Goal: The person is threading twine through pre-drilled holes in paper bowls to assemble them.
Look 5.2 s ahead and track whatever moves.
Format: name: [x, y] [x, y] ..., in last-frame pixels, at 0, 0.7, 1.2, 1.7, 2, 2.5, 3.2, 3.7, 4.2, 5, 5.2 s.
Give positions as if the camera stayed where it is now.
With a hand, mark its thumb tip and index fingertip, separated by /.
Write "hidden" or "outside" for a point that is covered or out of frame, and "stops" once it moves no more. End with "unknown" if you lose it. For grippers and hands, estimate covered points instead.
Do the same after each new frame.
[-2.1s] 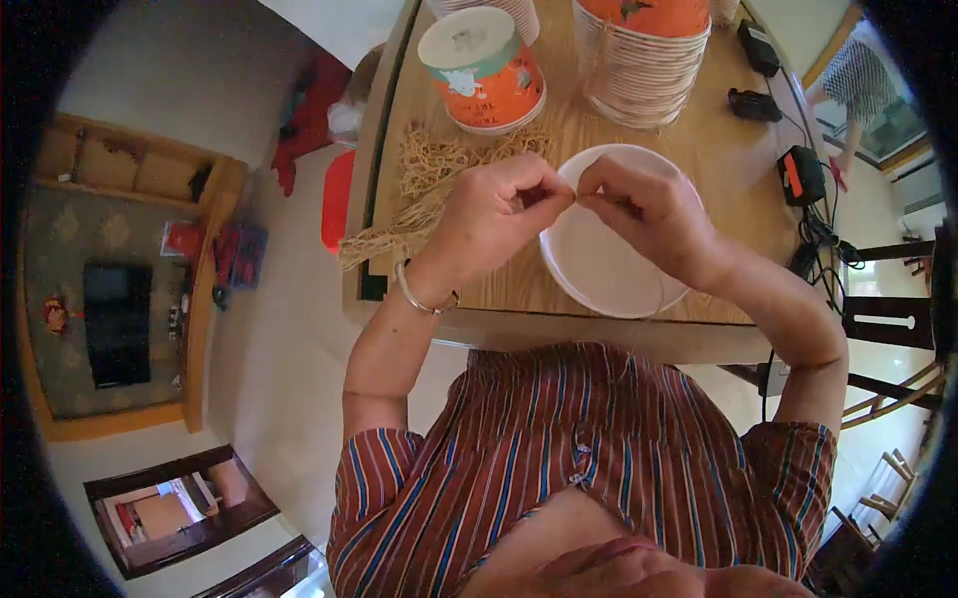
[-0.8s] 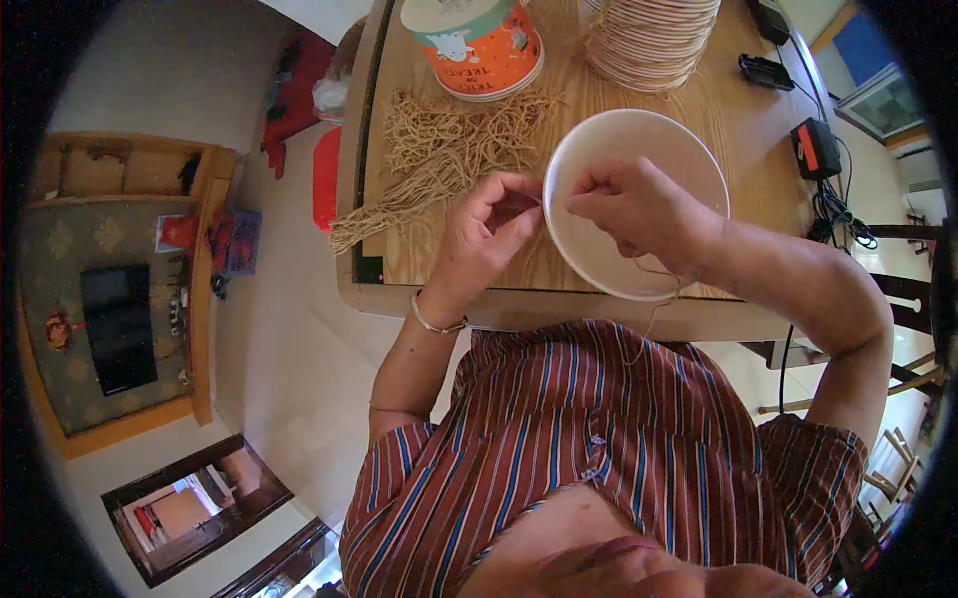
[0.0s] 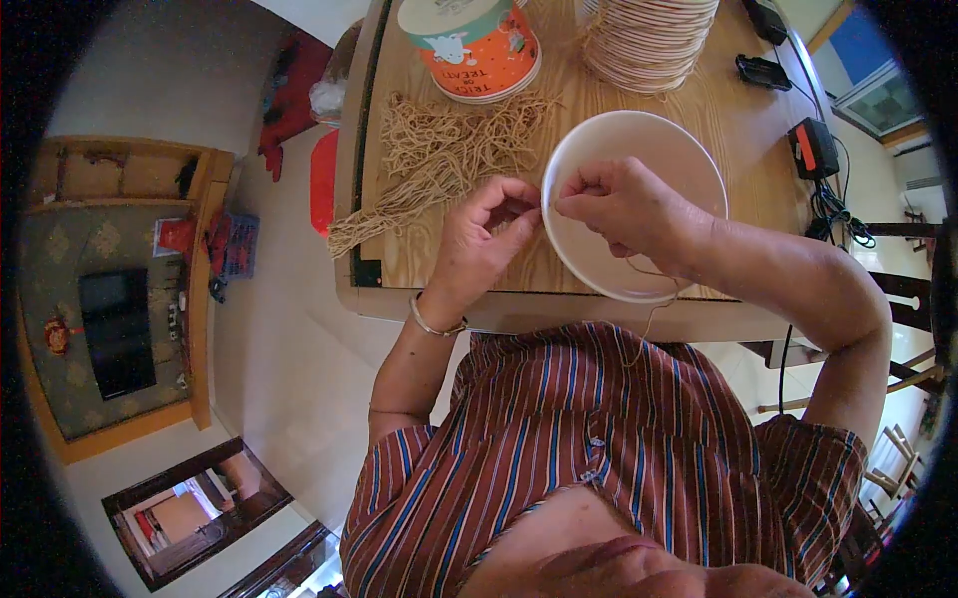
paper bowl with white interior: [635, 208] [633, 203] [635, 200] [630, 198] [636, 200] [634, 200] [639, 172] [638, 176] stops
single strand of tan twine: [654, 274] [655, 272] [636, 257] [576, 172] [584, 170] [596, 159] [568, 184] [583, 217] [615, 209] [619, 215] [651, 255]
left hand: [537, 217]/[537, 198] [525, 204]/[526, 196] [545, 186]/[546, 173] [564, 166]/[570, 152] [579, 166]/[581, 159] [579, 161]/[584, 157] [584, 148]/[591, 143] [568, 225]/[571, 214] [564, 250]/[586, 241] [564, 213]/[561, 204] [554, 213]/[547, 207]
right hand: [560, 204]/[563, 215] [556, 203]/[559, 212] [562, 192]/[560, 208] [583, 207]/[579, 186] [603, 225]/[565, 184] [581, 214]/[560, 184] [586, 195]/[591, 178] [573, 200]/[589, 221] [573, 186]/[588, 209] [574, 192]/[577, 208] [570, 198]/[574, 209]

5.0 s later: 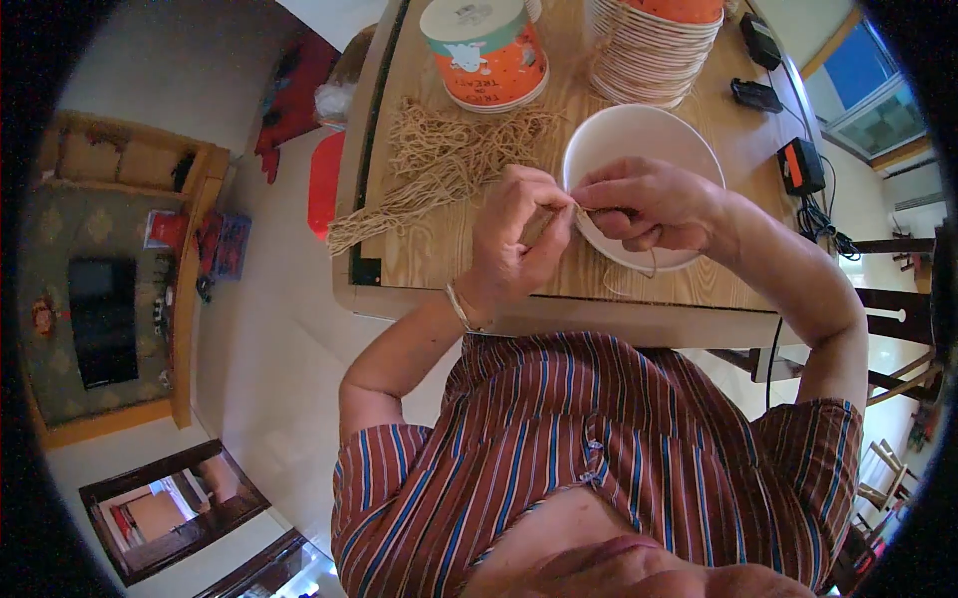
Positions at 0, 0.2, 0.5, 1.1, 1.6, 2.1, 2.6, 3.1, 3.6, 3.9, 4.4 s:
single strand of tan twine: [621, 218] [649, 255] [644, 269] [649, 259] [643, 257] [642, 258] [637, 252] [644, 247] [643, 250] [644, 248] [649, 245]
left hand: [570, 214]/[569, 205] [560, 215]/[554, 209] [562, 214]/[559, 198] [509, 289]/[504, 284] [471, 353]/[465, 351] [454, 380]/[462, 384] [579, 224]/[550, 215] [571, 217]/[569, 224] [548, 210]/[549, 196] [550, 206]/[549, 194] [548, 207]/[542, 189]

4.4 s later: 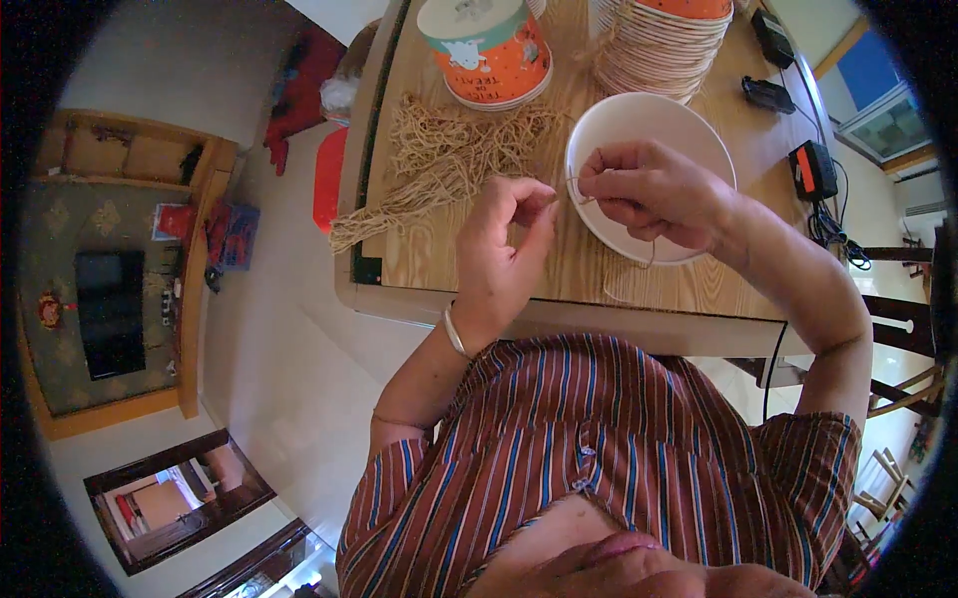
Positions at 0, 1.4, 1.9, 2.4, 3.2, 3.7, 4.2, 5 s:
paper bowl with white interior: [651, 178] [652, 191] stops
left hand: [550, 209]/[544, 191] [581, 200]/[581, 191] [590, 218]/[577, 203] [587, 214]/[585, 217] [562, 207]/[556, 204] [561, 209]/[559, 192] [565, 219]/[560, 209] [561, 212]/[553, 204]
right hand: [585, 186]/[587, 197] [602, 202]/[609, 207] [598, 192]/[602, 201] [589, 195]/[595, 201] [590, 196]/[593, 200] [587, 198]/[592, 201] [587, 191]/[594, 199] [590, 197]/[586, 196]

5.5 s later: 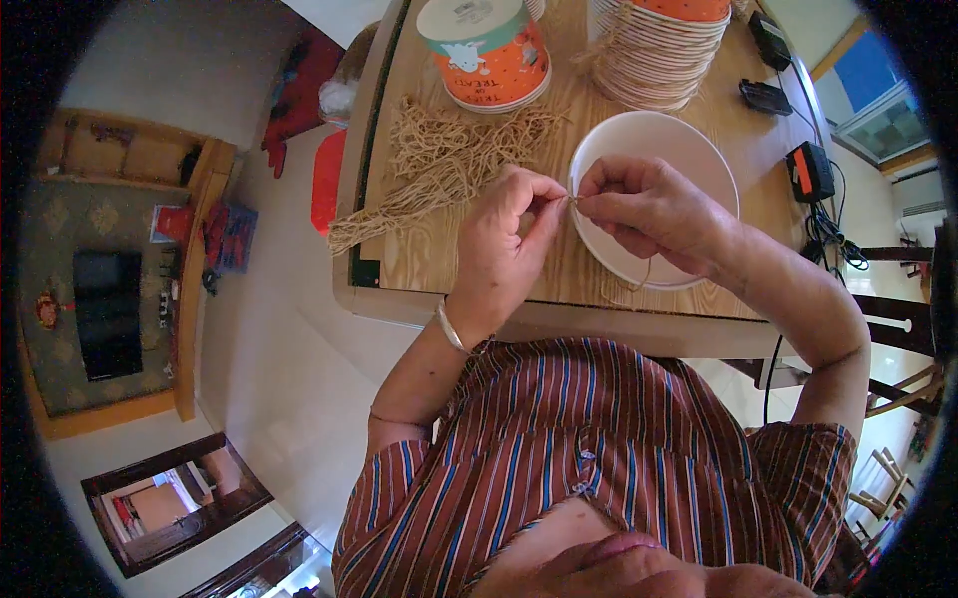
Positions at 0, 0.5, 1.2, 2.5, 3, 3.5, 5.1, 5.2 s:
single strand of tan twine: [648, 266] [648, 266] [648, 264] [655, 256] [657, 257] [656, 257] [664, 247] [667, 245]
left hand: [556, 204]/[556, 193] [563, 198]/[558, 187] [564, 209]/[568, 194] [572, 213]/[572, 205] [581, 216]/[577, 204] [578, 212]/[576, 207] stops
right hand: [584, 203]/[583, 208] [583, 206]/[582, 208] [585, 206]/[584, 205] [592, 211]/[591, 210] [595, 208]/[591, 209] [593, 210]/[589, 207] [602, 200]/[606, 209] [607, 205]/[605, 205]

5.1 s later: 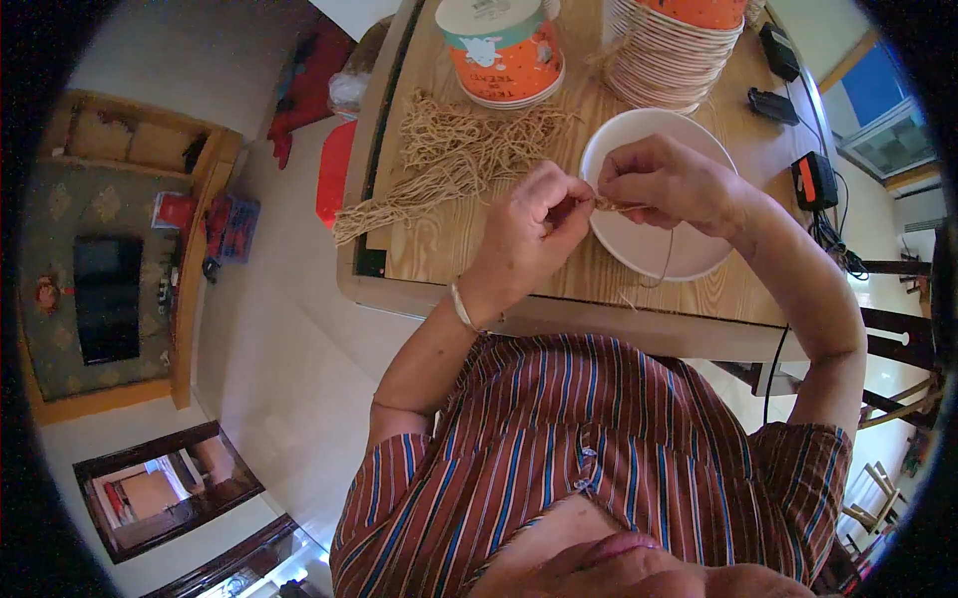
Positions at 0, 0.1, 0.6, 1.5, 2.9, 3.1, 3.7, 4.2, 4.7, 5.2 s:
single strand of tan twine: [669, 247] [672, 245] [670, 267] [669, 237] [666, 234] [665, 233] [658, 225] [646, 240] [638, 220] [638, 223]
right hand: [610, 198]/[613, 208] [614, 203]/[612, 204] [610, 202]/[610, 187] [609, 154]/[613, 183] [586, 192]/[601, 193] [588, 188]/[598, 187] [581, 186]/[595, 180] [580, 191]/[594, 185] [583, 179]/[596, 174] [577, 182]/[592, 179]

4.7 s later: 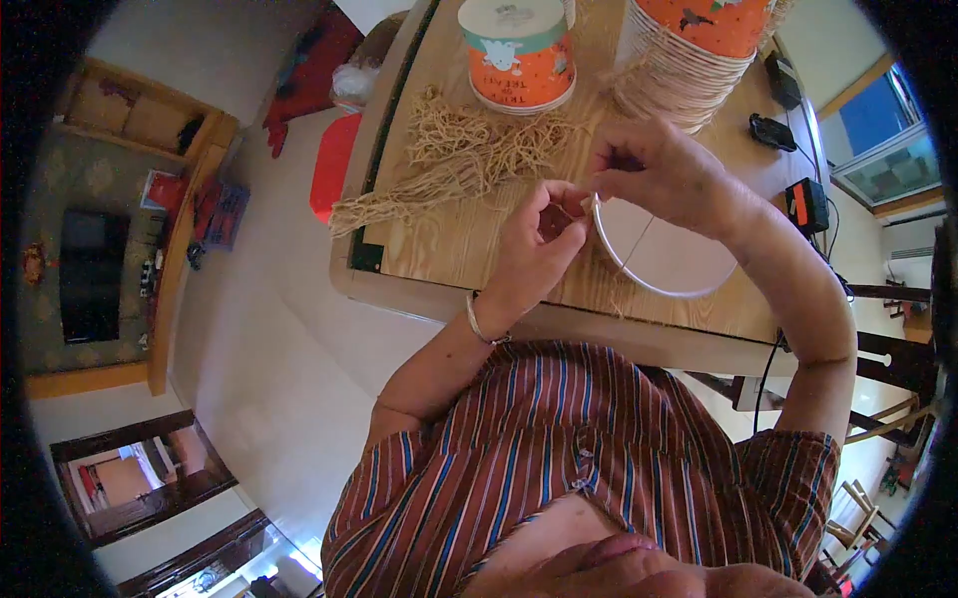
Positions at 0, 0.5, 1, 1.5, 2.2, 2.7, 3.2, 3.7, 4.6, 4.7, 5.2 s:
paper bowl with white interior: [669, 217] [669, 217] [672, 218] [672, 217] [675, 219] [671, 236] [688, 240] [676, 219] [634, 225] [633, 229] [636, 250]
single strand of tan twine: [644, 232] [644, 234] [645, 234] [643, 237] [648, 254] [651, 248] [671, 245] [690, 229] [644, 220] [635, 224] [638, 251]
left hand: [584, 220]/[580, 204] [592, 215]/[585, 209] [592, 213]/[585, 205] [595, 210]/[591, 196] [604, 224]/[594, 215] [590, 211]/[589, 213] [579, 213]/[586, 184] [590, 222]/[605, 210] [644, 322]/[661, 298] [652, 328]/[661, 302] [592, 328]/[610, 312]
right hand: [595, 187]/[608, 184] [590, 189]/[604, 188] [598, 184]/[613, 183] [587, 190]/[602, 188] [612, 193]/[620, 165] [631, 188]/[637, 165] [641, 183]/[642, 169] [697, 190]/[688, 166] [663, 193]/[674, 188] [647, 234]/[664, 224] [668, 306]/[681, 293]

